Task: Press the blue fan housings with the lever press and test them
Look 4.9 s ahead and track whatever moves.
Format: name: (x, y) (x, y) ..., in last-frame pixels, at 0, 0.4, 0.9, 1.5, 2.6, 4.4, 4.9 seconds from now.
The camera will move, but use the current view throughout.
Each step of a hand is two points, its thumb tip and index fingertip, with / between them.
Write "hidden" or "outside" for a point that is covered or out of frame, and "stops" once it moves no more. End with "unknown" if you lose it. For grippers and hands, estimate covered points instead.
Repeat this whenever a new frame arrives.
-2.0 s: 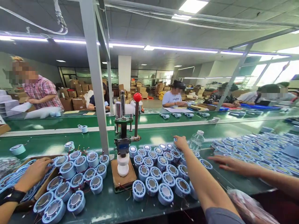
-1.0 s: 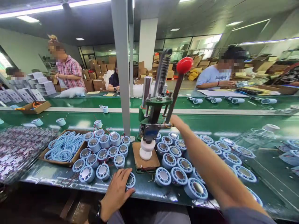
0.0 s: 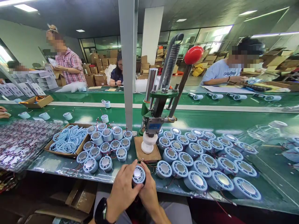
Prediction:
press lever with red knob: (185, 77) (185, 77) (185, 77) (181, 82) (196, 80) (184, 81) (184, 81)
blue fan housing: (138, 176) (137, 174) (137, 175) (145, 140) (147, 145) hidden hidden
blue fan housing: (105, 118) (105, 118) (105, 118) (105, 118) (105, 118) (105, 118) (127, 150)
blue plastic ring: (138, 174) (137, 172) (137, 173) (145, 138) (146, 143) hidden hidden
left hand: (136, 182)/(137, 161) (136, 179)/(136, 159) (138, 179)/(134, 164) (149, 146)/(147, 135) (153, 150)/(147, 135) (130, 178)/(132, 175) unknown
right hand: (139, 179)/(141, 164) (140, 178)/(145, 160) (145, 180)/(137, 162) (186, 47)/(173, 56) (207, 82)/(223, 46) (181, 120)/(181, 117) unknown

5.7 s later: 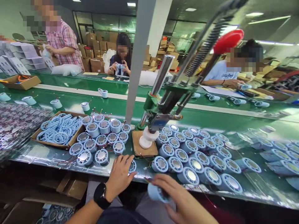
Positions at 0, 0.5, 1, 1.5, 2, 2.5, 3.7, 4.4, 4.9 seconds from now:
press lever with red knob: (206, 71) (206, 71) (206, 71) (206, 71) (206, 71) (206, 71) (246, 78) (212, 68) (212, 68)
blue fan housing: (158, 192) (144, 172) (135, 171) (134, 171) (132, 171) (135, 150) (148, 138) (145, 177) hidden
blue plastic ring: (132, 166) (126, 166) (137, 169) (136, 168) (135, 167) (138, 149) (148, 136) (146, 176) hidden
left hand: (129, 171)/(133, 156) (126, 170)/(127, 157) (133, 176)/(140, 157) (133, 173)/(140, 157) (133, 172)/(137, 156) (139, 158)/(139, 144) (152, 144)/(147, 125) (141, 186)/(143, 164) (66, 130)/(69, 127)
right hand: (175, 204)/(153, 184) (143, 180)/(144, 168) (137, 176)/(138, 160) (137, 175)/(144, 155) (137, 174)/(142, 155) (223, 76)/(234, 51) (283, 47)/(258, 46) (144, 183)/(146, 167) unknown

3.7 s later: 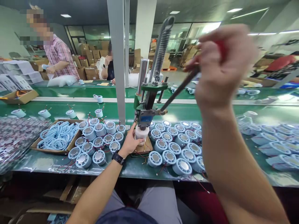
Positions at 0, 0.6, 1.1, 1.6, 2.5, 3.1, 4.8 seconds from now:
press lever with red knob: (194, 73) (173, 68) stops
blue fan housing: (141, 135) (139, 171) hidden hidden hidden hidden hidden
blue fan housing: (114, 147) (114, 147) (114, 147) (114, 147) (138, 170) (130, 163) (139, 143)
blue plastic ring: (141, 133) (139, 169) hidden hidden hidden hidden hidden
blue plastic ring: hidden hidden hidden (53, 134) (123, 160) (130, 161) (139, 142)
left hand: (145, 140)/(139, 123) (136, 180)/(137, 159) (64, 136)/(66, 133) (58, 136)/(63, 134) (123, 167)/(125, 154) (129, 168)/(128, 151) (143, 150)/(131, 130)
right hand: (206, 50)/(195, 50) (138, 176)/(138, 161) unknown

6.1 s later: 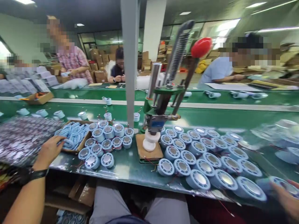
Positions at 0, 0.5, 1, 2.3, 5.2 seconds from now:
blue fan housing: (295, 205) (283, 192) (267, 175) stops
blue fan housing: (107, 161) (107, 160) (152, 179) (141, 171) hidden
blue plastic ring: outside (286, 191) (269, 174) stops
blue plastic ring: (62, 141) (89, 133) (127, 169) (141, 169) hidden
left hand: (66, 140)/(66, 140) (86, 135)/(88, 134) (120, 177)/(131, 165) (142, 176)/(139, 161) (77, 139)/(76, 135)

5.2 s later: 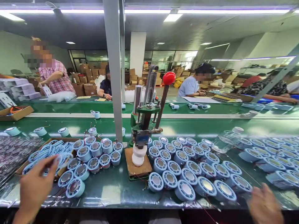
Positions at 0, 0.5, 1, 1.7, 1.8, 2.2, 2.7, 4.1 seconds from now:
blue fan housing: hidden hidden (161, 180) (127, 191) (126, 190) stops
blue plastic ring: (62, 160) (116, 186) (116, 187) (127, 189) (126, 188) stops
left hand: (58, 162)/(58, 158) (111, 181)/(117, 176) (111, 197)/(121, 176) (125, 197)/(127, 176) (125, 196)/(127, 175) (124, 197)/(126, 175) (124, 194)/(121, 177) (126, 196)/(120, 169)

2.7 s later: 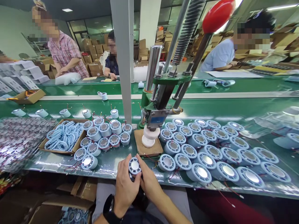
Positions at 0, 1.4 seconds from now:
left hand: (134, 171)/(131, 156) (136, 172)/(129, 149)

